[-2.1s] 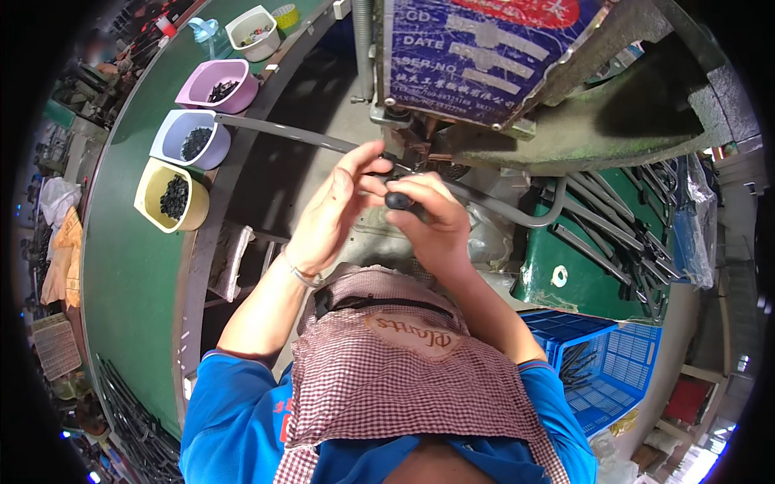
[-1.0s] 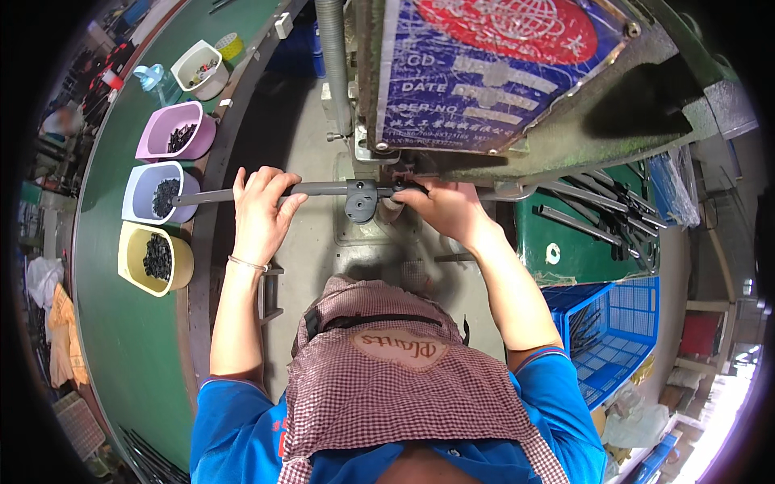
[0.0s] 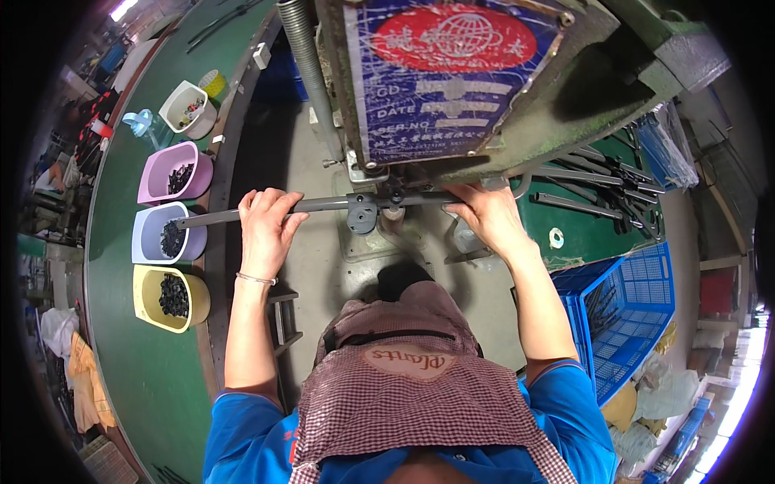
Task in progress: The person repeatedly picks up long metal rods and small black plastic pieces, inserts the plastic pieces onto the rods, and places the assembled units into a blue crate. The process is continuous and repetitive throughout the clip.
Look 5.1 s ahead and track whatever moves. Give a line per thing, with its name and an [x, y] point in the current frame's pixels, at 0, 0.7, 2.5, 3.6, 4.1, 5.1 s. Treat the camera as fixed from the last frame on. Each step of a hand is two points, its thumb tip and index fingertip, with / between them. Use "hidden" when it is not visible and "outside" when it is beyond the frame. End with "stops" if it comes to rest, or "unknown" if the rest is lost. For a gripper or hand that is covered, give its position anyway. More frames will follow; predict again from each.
gray bent metal rod with round hinge: [362, 201] [362, 202] [601, 166] stops
left hand: [305, 216]/[298, 196] [305, 217]/[300, 198] [326, 110]/[322, 112] [316, 133]/[318, 127] [319, 128]/[321, 123] [355, 207]/[356, 214]
right hand: [449, 209]/[448, 184] [451, 209]/[449, 185] [630, 178]/[627, 164] stops

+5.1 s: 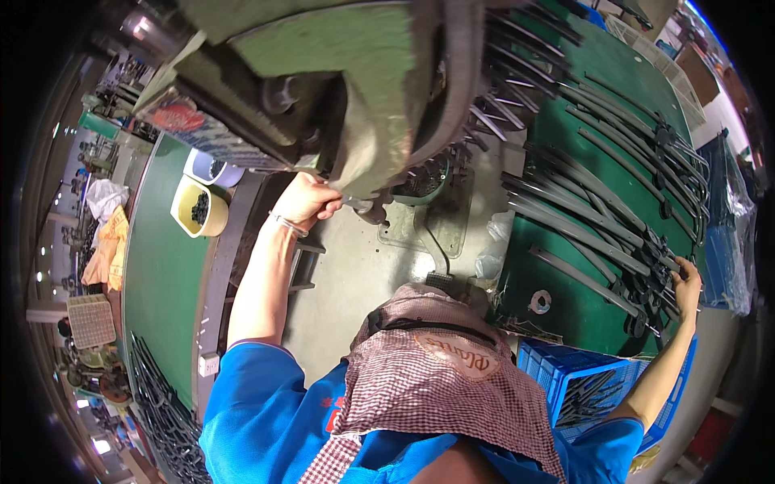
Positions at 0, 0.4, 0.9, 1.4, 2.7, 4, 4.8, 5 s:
bundle of gray rods with black fittings: [618, 248] [618, 248] [618, 248] [621, 253] [586, 382] [584, 385] [623, 399] [623, 399]
gray bent metal rod with round hinge: [665, 206] [665, 206] [665, 206] [665, 206] [665, 206] [665, 206] [641, 257] [655, 352]
left hand: [338, 190]/[335, 197] [328, 181]/[325, 192] [239, 179]/[247, 182] [559, 365]/[566, 361] [552, 440]/[563, 418] [611, 415]/[620, 413] [632, 270]/[651, 263] [647, 351]/[665, 356]
right hand: [674, 276]/[677, 259] [678, 274]/[681, 257] [677, 272]/[677, 258] [660, 229]/[656, 236] [557, 451]/[614, 405] [540, 424]/[549, 423] [621, 404]/[643, 399] [630, 407]/[644, 404]

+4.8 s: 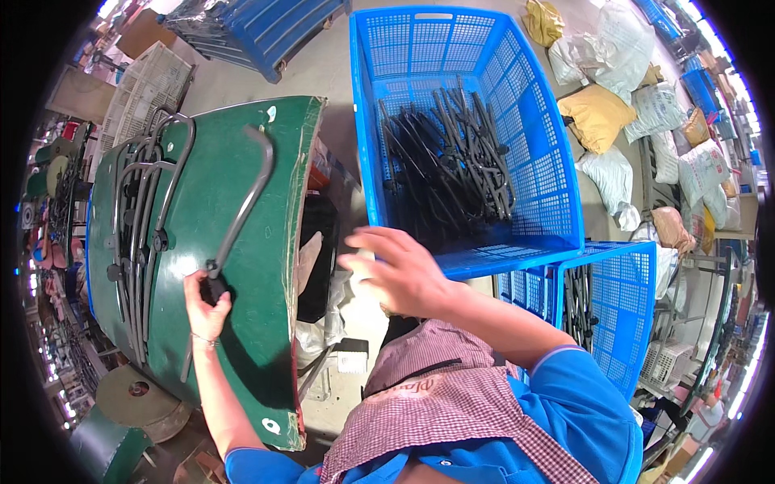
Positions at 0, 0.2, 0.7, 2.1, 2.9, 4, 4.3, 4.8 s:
gray bent metal rod with round hinge: [212, 272] [277, 260] [449, 141] hidden hidden hidden hidden hidden
bundle of gray bent metal rods: [137, 248] [137, 248] [137, 248] [171, 266] [187, 268] [182, 333] stops
gray bent metal rod with round hinge: hidden hidden hidden [192, 233] [192, 233] [271, 277] [273, 389] outside
left hand: [222, 297]/[205, 274] [276, 285]/[268, 250] [267, 435]/[284, 456] [161, 297]/[160, 297] [201, 340]/[165, 315] [252, 355]/[223, 338] [291, 428]/[274, 425] outside
right hand: [370, 280]/[348, 256] [386, 239]/[375, 216] [465, 191]/[475, 182] [230, 195]/[208, 181] [155, 236]/[166, 210] [278, 254]/[262, 242] [279, 350]/[258, 349] [285, 478]/[272, 480]

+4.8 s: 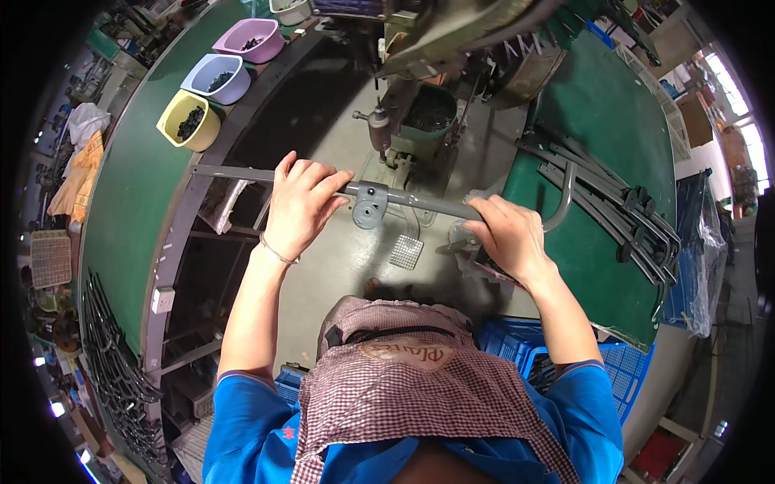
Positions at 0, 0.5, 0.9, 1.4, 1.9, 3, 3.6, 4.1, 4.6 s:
gray bent metal rod with round hinge: [372, 194] [349, 88] [347, 91] [355, 88] [354, 93] [407, 124] [393, 112] [344, 90] [355, 96]
small black plastic piece: hidden hidden hidden hidden hidden hidden hidden [324, 144] [401, 108]
left hand: [343, 202]/[347, 172] [328, 96]/[337, 78] [330, 96]/[337, 79] [338, 94]/[347, 77] [334, 96]/[341, 82] [206, 134]/[209, 118] [189, 90]/[193, 89] [319, 157]/[329, 120] [276, 85]/[279, 104]
right hand: [471, 226]/[478, 205] [436, 139]/[444, 116] [432, 137]/[438, 124] [441, 144]/[446, 124] [438, 148]/[443, 136] [455, 155]/[473, 141] [454, 147]/[466, 127] [324, 149]/[327, 141] [391, 113]/[395, 95]

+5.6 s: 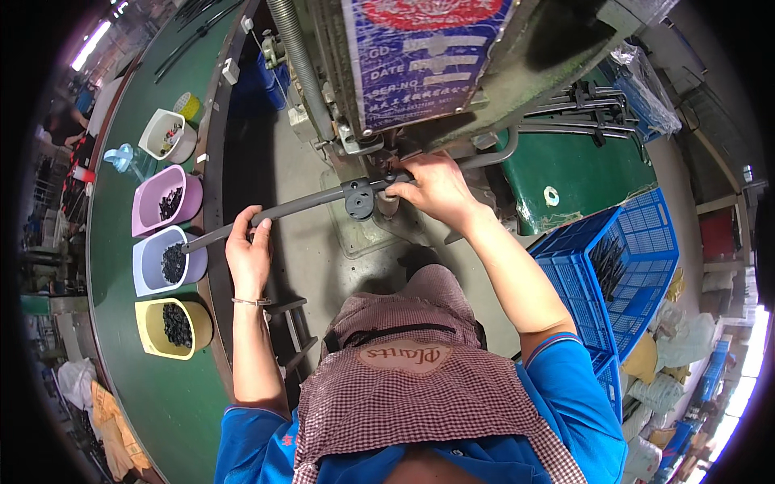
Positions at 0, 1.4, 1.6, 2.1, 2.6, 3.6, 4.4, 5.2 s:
gray bent metal rod with round hinge: [357, 189] [355, 195] [356, 192] [485, 226] [591, 182] [595, 173] stops
gray bent metal rod with round hinge: hidden hidden hidden hidden hidden [618, 157] [489, 201] [348, 187]
small black plastic piece: [253, 231] hidden hidden hidden hidden hidden [348, 202] hidden
left hand: [266, 221]/[261, 208] [265, 223]/[262, 209] [256, 210]/[259, 197] [302, 130]/[299, 129] [289, 130]/[288, 127] [290, 169]/[292, 163] [368, 185]/[365, 192] [285, 220]/[271, 202]
right hand: [393, 189]/[394, 163] [438, 187]/[432, 165] [431, 186]/[428, 163] [532, 221]/[534, 208] [608, 184]/[605, 169] [640, 173]/[641, 159] [528, 190]/[524, 175] [408, 183]/[400, 165]

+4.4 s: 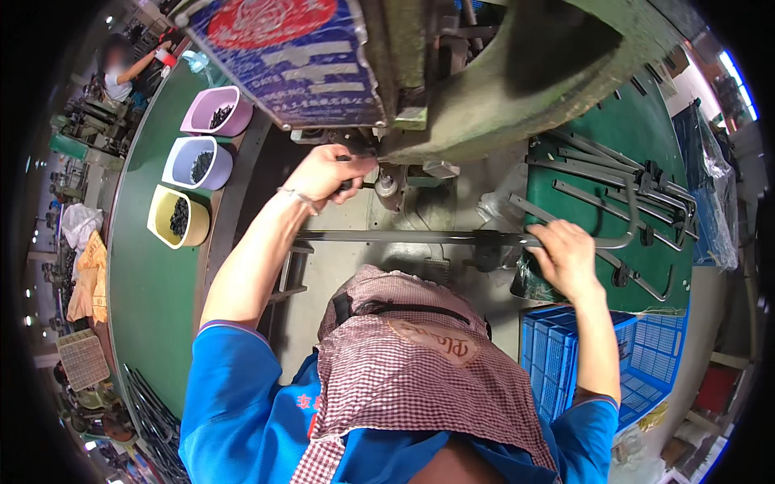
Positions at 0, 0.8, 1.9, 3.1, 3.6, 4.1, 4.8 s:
gray bent metal rod with round hinge: [487, 241] [352, 166] [350, 178] [364, 174] [360, 174] [358, 177] [393, 221]
small black plastic piece: [345, 179] hidden [350, 214] [408, 179] [396, 177] hidden hidden
left hand: [370, 171]/[367, 177] [290, 171]/[286, 152] [329, 190]/[345, 199] [301, 172]/[302, 160] [300, 171]/[301, 161] [298, 171]/[301, 163] [325, 97]/[331, 94]
right hand: [535, 250]/[536, 232] [411, 186]/[410, 166] [349, 232]/[345, 208] [398, 188]/[412, 161] [439, 199]/[446, 173] [441, 198]/[449, 178] [459, 235]/[461, 212]

